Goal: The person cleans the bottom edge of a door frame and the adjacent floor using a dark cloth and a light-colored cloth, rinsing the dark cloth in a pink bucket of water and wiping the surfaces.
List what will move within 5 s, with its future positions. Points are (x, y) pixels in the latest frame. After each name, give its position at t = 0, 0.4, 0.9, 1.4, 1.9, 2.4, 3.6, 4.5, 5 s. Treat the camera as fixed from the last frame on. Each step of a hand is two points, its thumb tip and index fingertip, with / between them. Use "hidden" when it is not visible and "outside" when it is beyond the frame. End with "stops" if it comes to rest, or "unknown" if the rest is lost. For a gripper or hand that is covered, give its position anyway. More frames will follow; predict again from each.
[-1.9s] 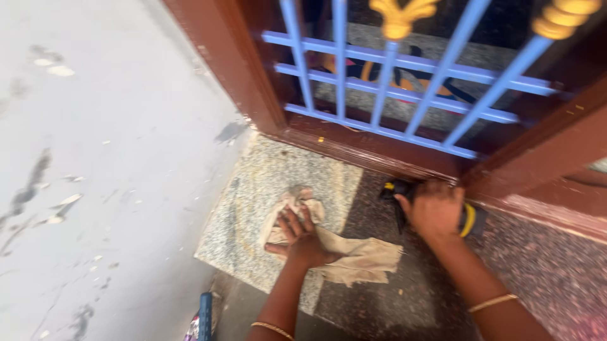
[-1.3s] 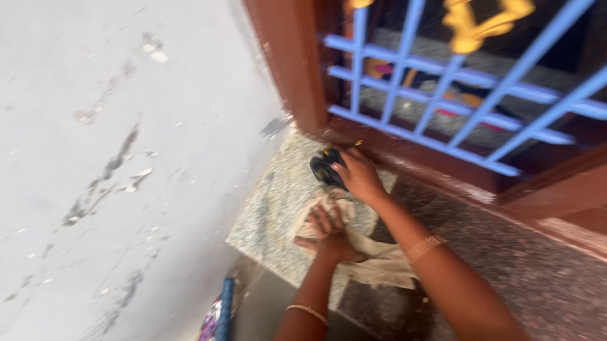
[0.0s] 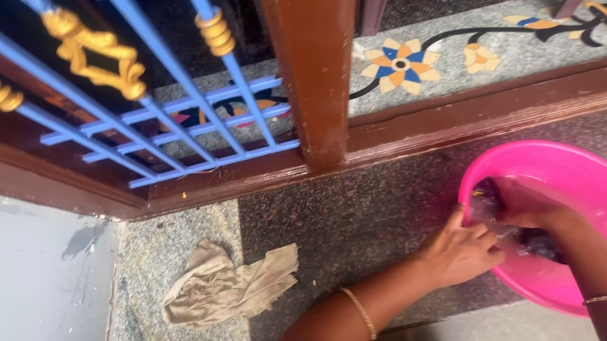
dark cloth with yellow stripe: (517, 223) (440, 235) (378, 247) (377, 238) (374, 249) (381, 217) (354, 214) (357, 217) (374, 225)
pink plastic basin: (548, 225) (456, 234) (372, 259) (375, 250) stops
left hand: (486, 257)/(492, 255) (369, 262)/(376, 257) (292, 280)/(298, 274) (336, 305)/(340, 260) (362, 263)/(353, 232) (378, 249)/(375, 221) (328, 220)/(315, 192) (331, 197)/(369, 201) (387, 223)/(392, 217)
right hand: (492, 214)/(487, 183) (410, 196)/(417, 194) (393, 232)/(367, 213) (380, 200)/(368, 181) (370, 228)/(362, 221) (421, 199)/(411, 198) (365, 229)/(348, 186) (369, 247)/(365, 233) (373, 205)/(362, 191)

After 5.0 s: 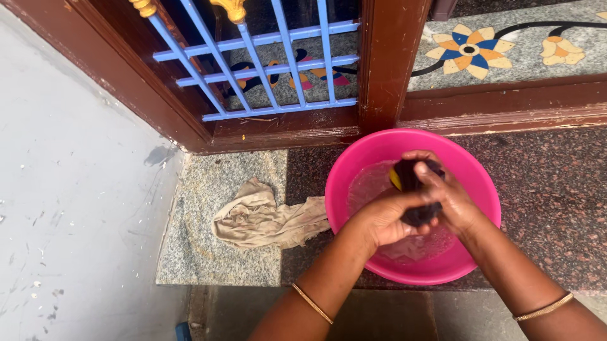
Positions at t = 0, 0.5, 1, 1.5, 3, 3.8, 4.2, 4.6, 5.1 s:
dark cloth with yellow stripe: (415, 189) (427, 188) (417, 199) (434, 207) (423, 209) (390, 169) (389, 162) (376, 172) (461, 185)
pink plastic basin: (413, 207) (413, 207) (413, 207) (413, 207) (413, 207) (413, 207) (413, 207) (422, 208) (516, 211)
left hand: (430, 186)/(434, 187) (432, 198)/(441, 198) (442, 207)/(436, 202) (438, 201)/(454, 215) (442, 221)/(438, 220) (420, 177)/(389, 168) (384, 182)/(365, 161) (369, 190)/(349, 167) (463, 211)/(431, 176)
right hand: (419, 168)/(409, 160) (456, 158)/(416, 132) (414, 155)/(403, 156) (447, 178)/(409, 148) (400, 170)/(382, 164) (395, 145)/(387, 148) (407, 129)/(398, 129) (445, 170)/(445, 155) (532, 156)/(526, 147)

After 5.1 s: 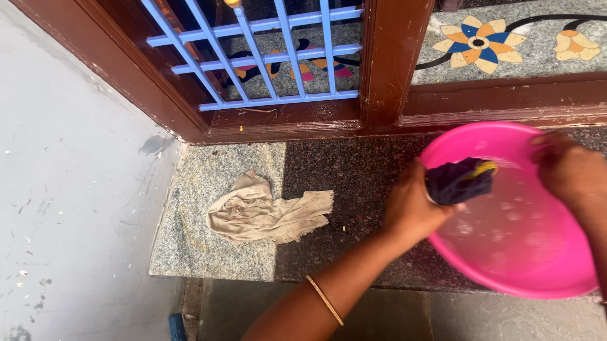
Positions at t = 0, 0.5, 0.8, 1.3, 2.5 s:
dark cloth with yellow stripe: (458, 180) (400, 178) (353, 186) (317, 152) outside
pink plastic basin: (512, 208) (542, 197) (516, 186) stops
left hand: (459, 206)/(428, 170) (408, 201)/(384, 180) (343, 175)/(349, 183) (276, 155)/(276, 153) outside
right hand: (533, 154)/(526, 144) (522, 148)/(518, 120) (369, 200)/(368, 176) (369, 108)/(367, 121) outside

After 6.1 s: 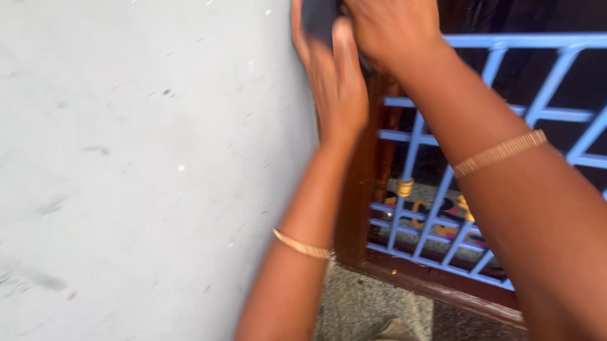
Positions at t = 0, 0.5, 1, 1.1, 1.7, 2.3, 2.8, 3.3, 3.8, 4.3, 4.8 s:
dark cloth with yellow stripe: (322, 21) outside outside outside outside (594, 292) (491, 325) (454, 322) (425, 288) (444, 295) (386, 272)
left hand: (338, 36)/(324, 18) outside outside outside outside outside/(580, 244) (449, 324)/(439, 320) (368, 329)/(352, 303) (362, 325)/(349, 302) stops

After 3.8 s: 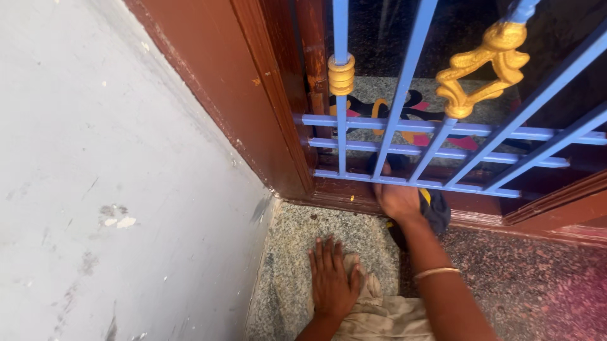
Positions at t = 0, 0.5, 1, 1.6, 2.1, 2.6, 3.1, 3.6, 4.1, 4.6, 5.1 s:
dark cloth with yellow stripe: (420, 207) (443, 209) (371, 198) (394, 202) (402, 212) (366, 205) (309, 199) (283, 150) (342, 198) (273, 193) (278, 146)
left hand: (353, 265)/(334, 244) (353, 266)/(333, 244) (351, 267)/(334, 243) (348, 265)/(331, 245) (347, 265)/(330, 246) (348, 262)/(330, 246) (350, 261)/(332, 246) (346, 262)/(335, 251) (345, 264)/(336, 252) (340, 261)/(330, 250) (338, 262)/(330, 253)
right hand: (376, 180)/(383, 167) (404, 174)/(415, 172) (315, 184)/(318, 166) (380, 223)/(356, 204) (347, 221)/(338, 194) (322, 200)/(312, 182) (269, 181)/(299, 156) (272, 160)/(265, 146) (331, 215)/(320, 207) (280, 163)/(290, 144) (307, 117)/(308, 112)

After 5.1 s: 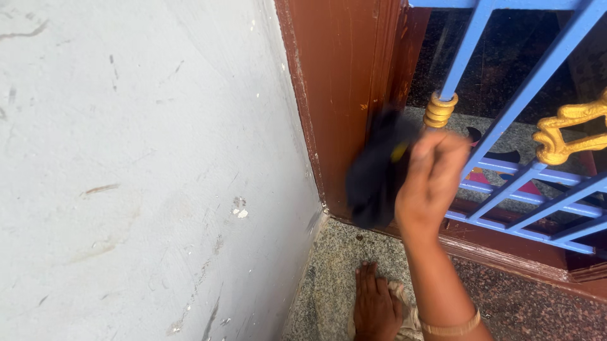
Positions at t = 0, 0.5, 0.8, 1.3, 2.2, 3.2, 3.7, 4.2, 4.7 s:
dark cloth with yellow stripe: (379, 170) (379, 127) (394, 119) (393, 167) (398, 219) (379, 277) (454, 290) outside outside
beige cloth: (406, 313) (406, 313) (406, 313) (406, 313) (406, 313) (406, 313) outside (469, 313) outside
left hand: (389, 291)/(382, 280) (389, 295)/(382, 283) (389, 290)/(382, 280) (398, 291)/(382, 271) (391, 301)/(383, 288) (375, 293)/(371, 295) outside (445, 308)/(441, 302) outside/(538, 328)
right hand: (419, 149)/(418, 144) (423, 30)/(434, 2) (406, 83)/(412, 52) (371, 192)/(372, 180) (386, 227)/(394, 227) (376, 288)/(379, 280) (433, 300)/(438, 274) outside outside

